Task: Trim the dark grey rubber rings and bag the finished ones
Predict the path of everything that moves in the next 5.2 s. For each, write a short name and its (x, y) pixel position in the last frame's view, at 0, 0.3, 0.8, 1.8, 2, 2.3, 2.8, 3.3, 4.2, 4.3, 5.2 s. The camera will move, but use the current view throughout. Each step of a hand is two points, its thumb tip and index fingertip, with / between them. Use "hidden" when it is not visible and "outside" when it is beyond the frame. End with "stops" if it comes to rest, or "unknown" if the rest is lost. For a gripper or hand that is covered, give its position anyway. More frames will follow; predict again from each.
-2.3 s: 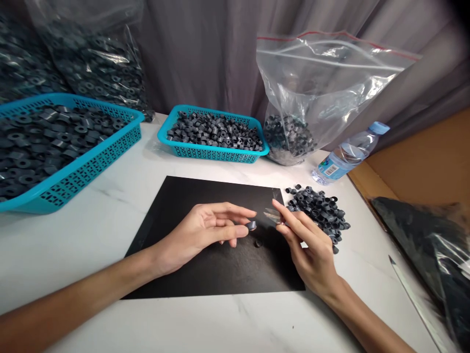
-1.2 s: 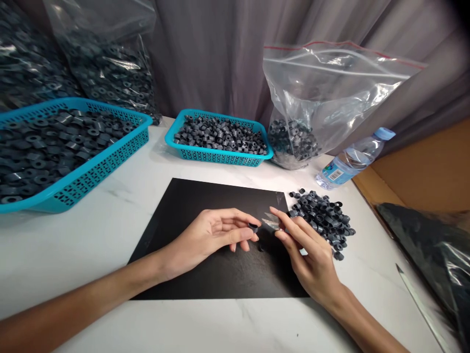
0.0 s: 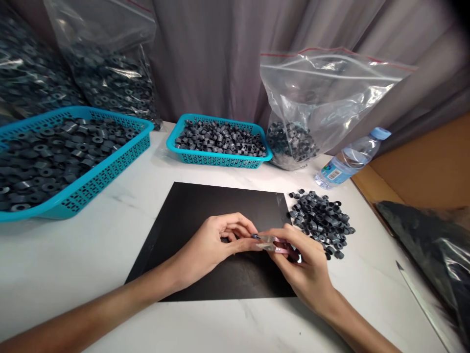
pink-handled thread snips: (278, 246) (312, 218) (289, 244) (313, 216) (309, 226) (289, 261) (289, 263) (288, 263) (289, 262) (293, 255) (276, 236)
dark grey rubber ring: (256, 236) (241, 239) hidden hidden hidden hidden hidden hidden hidden hidden hidden
dark grey rubber ring: (264, 247) (264, 247) (265, 246) (267, 244) (263, 235) (264, 236) (263, 242) (264, 240) (263, 240) (263, 240) (262, 234)
left hand: (266, 245)/(259, 238) (263, 242)/(262, 239) (261, 237)/(264, 223) (265, 247)/(270, 248) (264, 241)/(267, 240) (262, 235)/(265, 240) (264, 236)/(268, 250) (263, 240)/(265, 239) (266, 243)/(266, 238) (266, 243)/(265, 238) (264, 239)/(263, 235)
right hand: (272, 245)/(263, 241) (297, 224)/(294, 223) (284, 242)/(275, 235) (316, 217)/(309, 216) (304, 227)/(292, 218) (270, 250)/(267, 239) (270, 250)/(269, 244) (271, 249)/(268, 239) (272, 250)/(271, 243) (276, 248)/(273, 237) (285, 244)/(267, 229)

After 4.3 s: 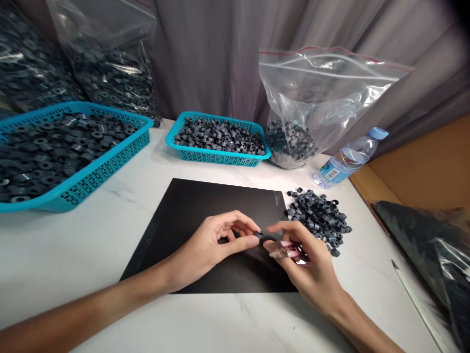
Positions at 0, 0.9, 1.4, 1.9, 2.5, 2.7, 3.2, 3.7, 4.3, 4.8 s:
pink-handled thread snips: (288, 251) (271, 232) (271, 233) (272, 232) (271, 233) (272, 233) (271, 233) (274, 231) (352, 179) (307, 189)
dark grey rubber ring: (258, 235) (257, 229) (257, 231) (258, 231) (256, 231) (257, 232) (257, 231) (257, 232) (299, 213) hidden
left hand: (261, 238)/(261, 234) (259, 234)/(259, 230) (259, 237)/(260, 230) (260, 237)/(260, 230) (260, 237)/(261, 231) (260, 236)/(261, 231) (260, 238)/(261, 232) (260, 236)/(261, 230) (300, 218)/(300, 216) (278, 166)/(278, 168)
right hand: (271, 244)/(269, 233) (280, 240)/(263, 225) (279, 239)/(262, 225) (280, 239)/(263, 223) (280, 240)/(262, 224) (280, 240)/(263, 225) (279, 238)/(262, 224) (282, 236)/(265, 221) (356, 188)/(347, 168) (315, 202)/(307, 184)

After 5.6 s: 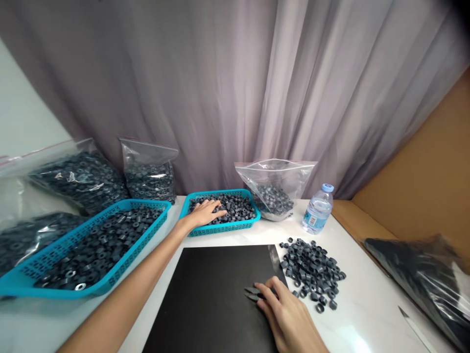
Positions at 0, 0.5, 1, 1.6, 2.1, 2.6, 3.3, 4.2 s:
pink-handled thread snips: (255, 293) (254, 293) (254, 292) (253, 294) (255, 287) (259, 288) (264, 281) (266, 285)
handful of dark grey rubber rings: hidden hidden (217, 189) (203, 202) (232, 259) (230, 263) (233, 264) (216, 271)
left hand: (223, 213)/(222, 206) (223, 204)/(223, 198) (222, 188)/(220, 184) (214, 195)/(209, 205) (235, 257)/(229, 261) (234, 269)/(232, 257) (233, 270)/(242, 253) (227, 271)/(237, 253)
right hand: (263, 298)/(255, 287) (261, 297)/(254, 286) (262, 296)/(255, 286) (263, 300)/(253, 286) (265, 296)/(255, 282) (267, 294)/(258, 278) (262, 288)/(259, 258) (242, 251)/(238, 250)

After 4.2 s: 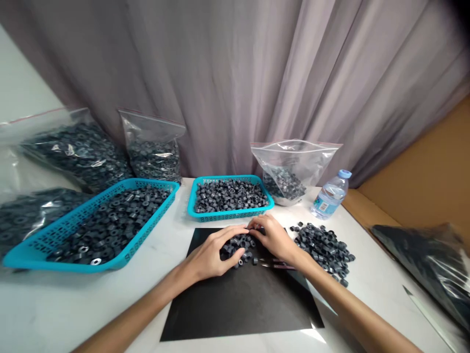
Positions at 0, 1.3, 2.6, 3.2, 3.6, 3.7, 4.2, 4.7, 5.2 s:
dark grey rubber ring: hidden hidden (259, 241) (255, 240) (253, 240) (252, 239) (250, 234) (249, 235) (250, 241)
left hand: (240, 250)/(249, 233) (246, 254)/(250, 237) (247, 250)/(257, 240) (246, 247)/(246, 234) (244, 248)/(250, 239) (245, 248)/(249, 241) (245, 241)/(249, 232) (249, 244)/(248, 233) (251, 248)/(249, 240)
right hand: (252, 231)/(248, 231) (257, 249)/(263, 250) (264, 244)/(257, 235) (256, 245)/(254, 241) (253, 248)/(251, 238) (253, 249)/(252, 238) (256, 234)/(251, 232) (252, 233)/(251, 241) (252, 235)/(252, 248)

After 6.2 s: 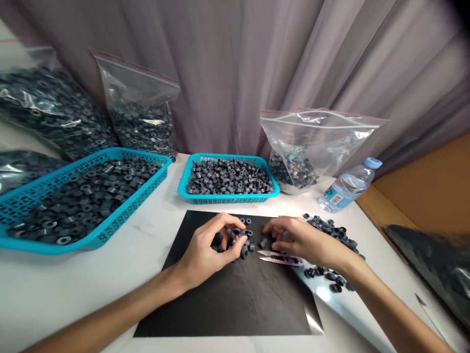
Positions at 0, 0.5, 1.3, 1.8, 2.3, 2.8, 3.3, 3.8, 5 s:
small bunch of dark grey rubber rings: hidden hidden (243, 248) (246, 252) (251, 253) (253, 264) (251, 273) (252, 270) (251, 276)
left hand: (241, 236)/(242, 229) (242, 226)/(247, 220) (247, 237)/(259, 240) (245, 229)/(268, 239) (244, 227)/(270, 247) (244, 227)/(273, 261) (254, 252)/(262, 267) (254, 250)/(264, 258) (256, 262)/(266, 270)
right hand: (274, 244)/(266, 235) (265, 238)/(266, 241) (273, 245)/(253, 240) (262, 249)/(244, 240) (272, 222)/(268, 216) (260, 242)/(261, 244) (263, 257)/(253, 238) (263, 265)/(250, 243) (265, 242)/(264, 241)

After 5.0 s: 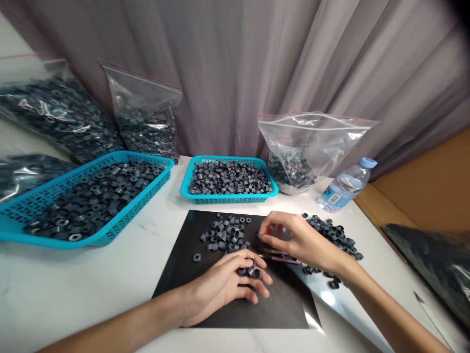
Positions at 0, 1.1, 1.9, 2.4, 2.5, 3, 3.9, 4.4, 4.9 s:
dark grey rubber ring: (197, 257) (197, 257) (197, 257) (197, 257) (197, 257) (197, 257) (197, 257) (199, 259) (215, 278)
left hand: (255, 258)/(265, 267) (259, 254)/(267, 258) (254, 248)/(267, 257) (249, 240)/(268, 250) (250, 241)/(268, 250) (254, 245)/(269, 268) (193, 232)/(197, 248) (209, 262)/(201, 263) (220, 261)/(229, 278)
right hand: (264, 240)/(263, 239) (274, 257)/(264, 259) (273, 250)/(270, 251) (251, 261)/(245, 260) (252, 259)/(245, 259) (257, 240)/(254, 237) (262, 235)/(259, 237) (272, 233)/(273, 233) (260, 248)/(259, 250)

